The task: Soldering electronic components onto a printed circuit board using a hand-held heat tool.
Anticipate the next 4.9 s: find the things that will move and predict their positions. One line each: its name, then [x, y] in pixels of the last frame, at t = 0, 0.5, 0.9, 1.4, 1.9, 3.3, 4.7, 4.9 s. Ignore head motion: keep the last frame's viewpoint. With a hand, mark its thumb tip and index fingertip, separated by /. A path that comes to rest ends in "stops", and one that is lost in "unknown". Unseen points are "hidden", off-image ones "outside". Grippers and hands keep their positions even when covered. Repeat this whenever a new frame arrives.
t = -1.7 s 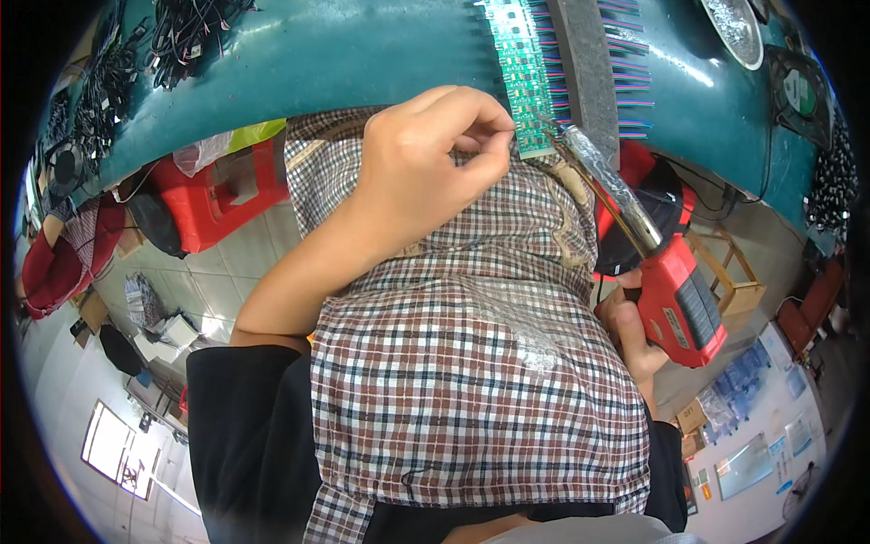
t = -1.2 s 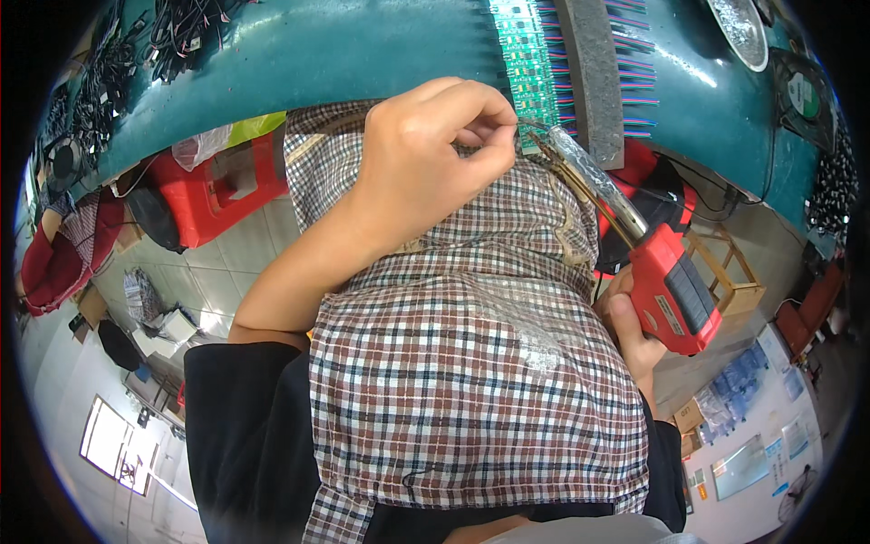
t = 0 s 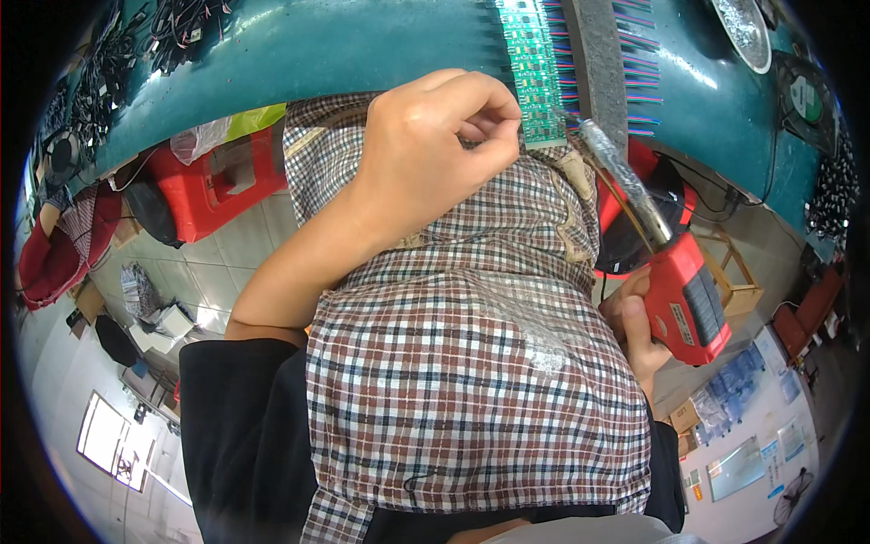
red soldering gun: [681, 287] [690, 288] [688, 288] [688, 293] [670, 292] [673, 286] [815, 251] [816, 236]
black USB cable: hidden hidden hidden hidden hidden hidden outside [331, 7]
left hand: [507, 122]/[507, 113] outside outside [505, 137]/[510, 124] [506, 137]/[508, 131] unknown
right hand: [617, 297]/[621, 287] [626, 298]/[626, 295] [625, 294]/[624, 297] [621, 301]/[621, 306] [603, 309]/[613, 287] [606, 302]/[615, 281] [779, 220]/[784, 195] [770, 200]/[777, 171]

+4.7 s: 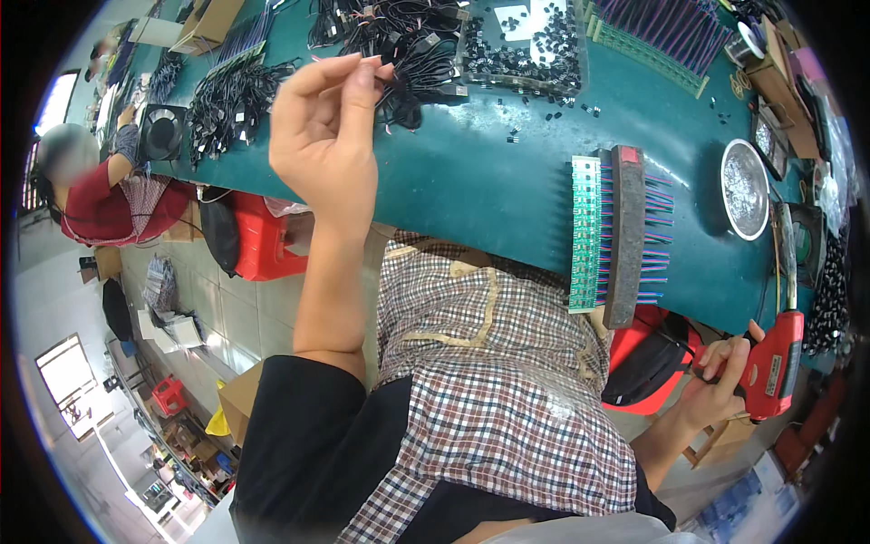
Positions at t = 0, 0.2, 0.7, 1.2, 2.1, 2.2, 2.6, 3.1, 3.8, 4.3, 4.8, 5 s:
red soldering gun: [776, 356] [774, 344] [716, 201] [739, 225] [700, 326] [700, 328] [698, 332] [707, 339] [699, 336] [706, 340] [706, 344] [704, 347]
black USB cable: [400, 103] [489, 187] [532, 221] [561, 231] [552, 182] [552, 185] [550, 189] stops
left hand: [369, 67]/[353, 54] [477, 105]/[455, 54] [589, 218]/[594, 204] [583, 231]/[585, 222] [573, 182]/[571, 178] [573, 184]/[572, 180] stops
right hand: [745, 340]/[752, 319] [735, 325]/[745, 302] [626, 245]/[668, 185] [646, 258]/[683, 212] [650, 337]/[651, 341] [650, 339]/[651, 343] [646, 343]/[650, 345] [655, 352]/[655, 352] [649, 346]/[648, 342] [652, 351]/[653, 346] [651, 355]/[655, 339] [650, 359]/[652, 345]

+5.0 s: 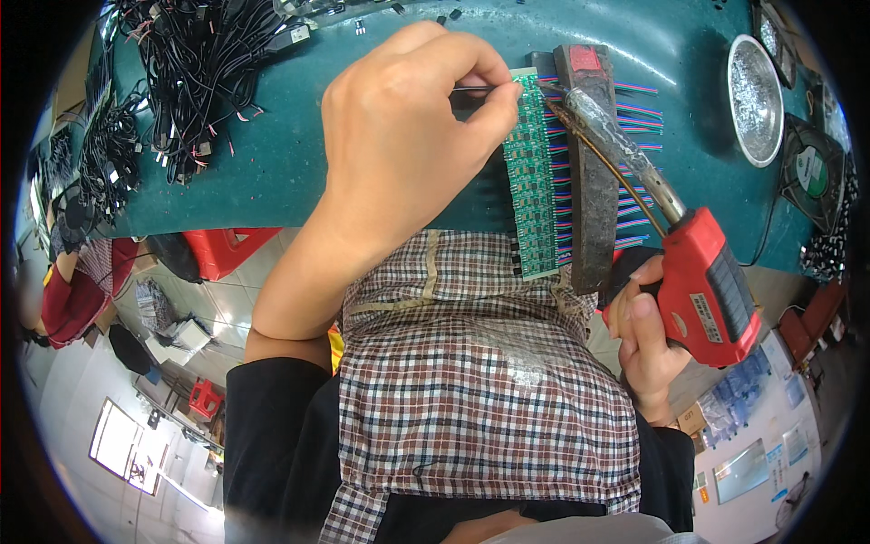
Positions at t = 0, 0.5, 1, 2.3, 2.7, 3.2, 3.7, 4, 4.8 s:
red soldering gun: [705, 276] [696, 271] [789, 304] [773, 194] [689, 153] [725, 125] [670, 136] [758, 199] [670, 268]
black USB cable: hidden hidden hidden [472, 120] [513, 163] [494, 172] [489, 195] [459, 113] [331, 120]
left hand: [500, 83]/[494, 75] [500, 82]/[487, 76] [499, 90]/[488, 83] [513, 105]/[516, 96] [548, 155]/[538, 149] [544, 168]/[545, 158] [530, 174]/[529, 167] [493, 96]/[473, 98] [485, 90]/[471, 98]
right hand: [637, 291]/[640, 268] [631, 288]/[632, 285] [759, 272]/[758, 254] [633, 193]/[708, 136] [573, 174]/[637, 109] [583, 180]/[633, 95] [580, 186]/[612, 106] [633, 220]/[680, 152] [599, 292]/[603, 281]

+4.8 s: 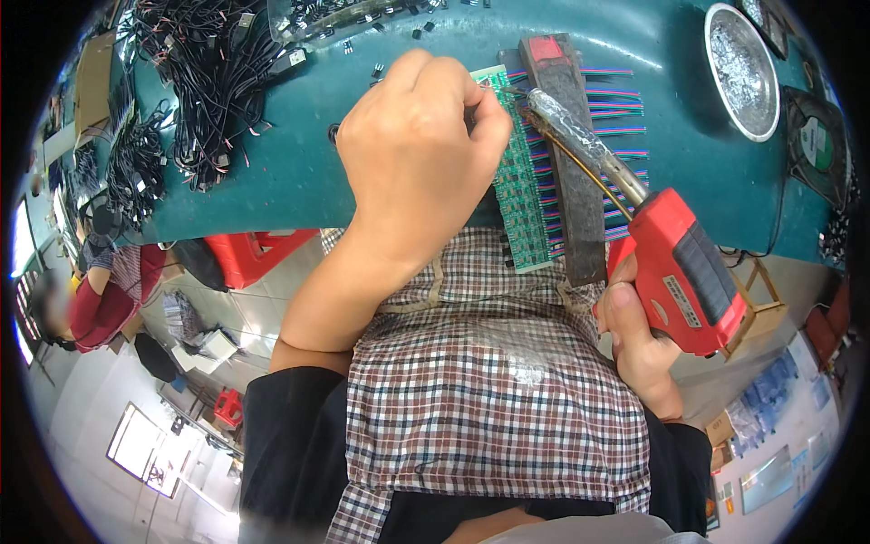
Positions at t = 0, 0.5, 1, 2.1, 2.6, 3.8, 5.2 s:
red soldering gun: [678, 261] [676, 256] [695, 266] [679, 260] [741, 288] [790, 277] [733, 289]
black USB cable: [334, 132] [334, 130] [328, 132] hidden hidden [320, 119] [317, 128]
left hand: [478, 94]/[463, 102] [477, 92]/[460, 102] [476, 96]/[461, 104] [470, 95]/[459, 99] [479, 94]/[467, 102] [478, 87]/[467, 78] [478, 94]/[463, 86]
right hand: [606, 289]/[610, 278] [609, 280]/[616, 282] [621, 290]/[625, 278] [611, 282]/[614, 287] [669, 289]/[665, 292] [739, 261]/[739, 238] [663, 292]/[670, 269]

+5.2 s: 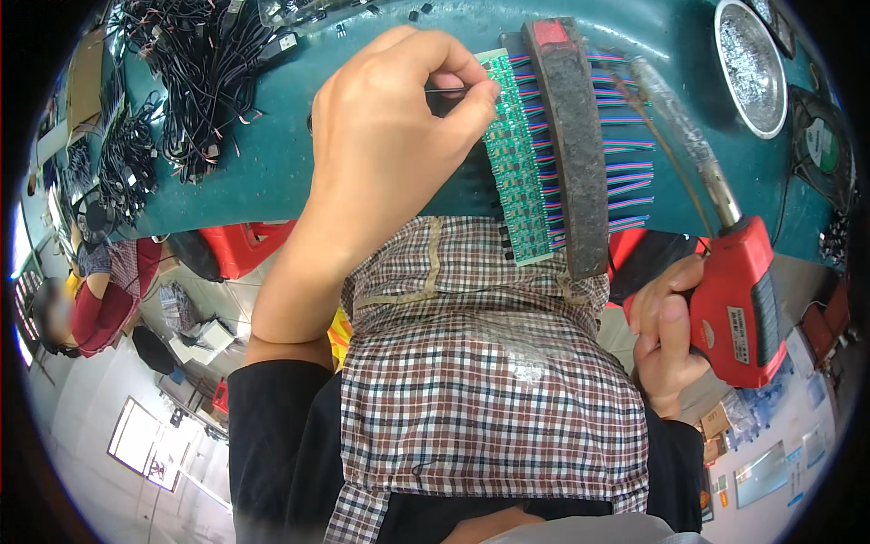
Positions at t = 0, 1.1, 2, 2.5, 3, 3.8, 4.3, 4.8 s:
red soldering gun: [735, 292] [677, 268] [718, 278] [730, 270] [729, 283] [732, 285] [691, 274] [683, 263]
black USB cable: [310, 121] [320, 130] [337, 129] [364, 150] stops
black USB cable: hidden hidden hidden hidden [214, 66] [420, 107] [446, 96] [448, 91]
left hand: [478, 85]/[462, 77] [477, 91]/[459, 91] [483, 92]/[466, 89] [155, 143]/[158, 124] [166, 46]/[162, 44] [462, 94]/[463, 81] [472, 86]/[476, 73] [479, 72]/[480, 64]
right hand: [665, 293]/[673, 269] [611, 289]/[617, 293] [651, 289]/[649, 285] [671, 276]/[664, 273] [669, 284]/[660, 282] [666, 289]/[659, 293] [616, 290]/[621, 274] [614, 278]/[620, 276]

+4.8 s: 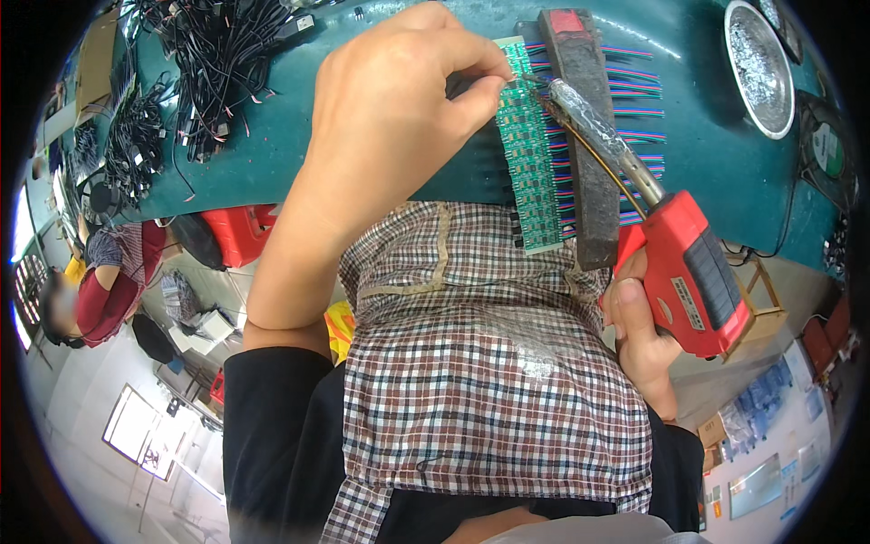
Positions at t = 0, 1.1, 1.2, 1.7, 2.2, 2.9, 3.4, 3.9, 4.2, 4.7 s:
red soldering gun: [689, 265] [706, 278] [705, 280] [695, 278] [702, 279] [731, 290] [735, 282] [745, 290] [771, 239] [723, 160]
black USB cable: [458, 84] [461, 85] hidden hidden hidden hidden [393, 56] stops
black USB cable: hidden hidden hidden hidden hidden hidden hidden [90, 253] [460, 167] [504, 188]
left hand: [491, 66]/[492, 58] [503, 82]/[509, 72] [497, 79]/[502, 68] [517, 77]/[531, 77] [518, 73]/[529, 75] [494, 118]/[478, 101] [192, 183]/[186, 153] [74, 186]/[79, 157] [517, 166]/[517, 175] [563, 205]/[553, 209]
right hand: [620, 278]/[626, 277] [632, 293]/[636, 275] [633, 294]/[637, 269] [627, 295]/[630, 289] [629, 297]/[634, 297] [670, 295]/[667, 288] [676, 282]/[670, 290] [685, 289]/[675, 286] [652, 231]/[684, 190] [592, 212]/[633, 138]

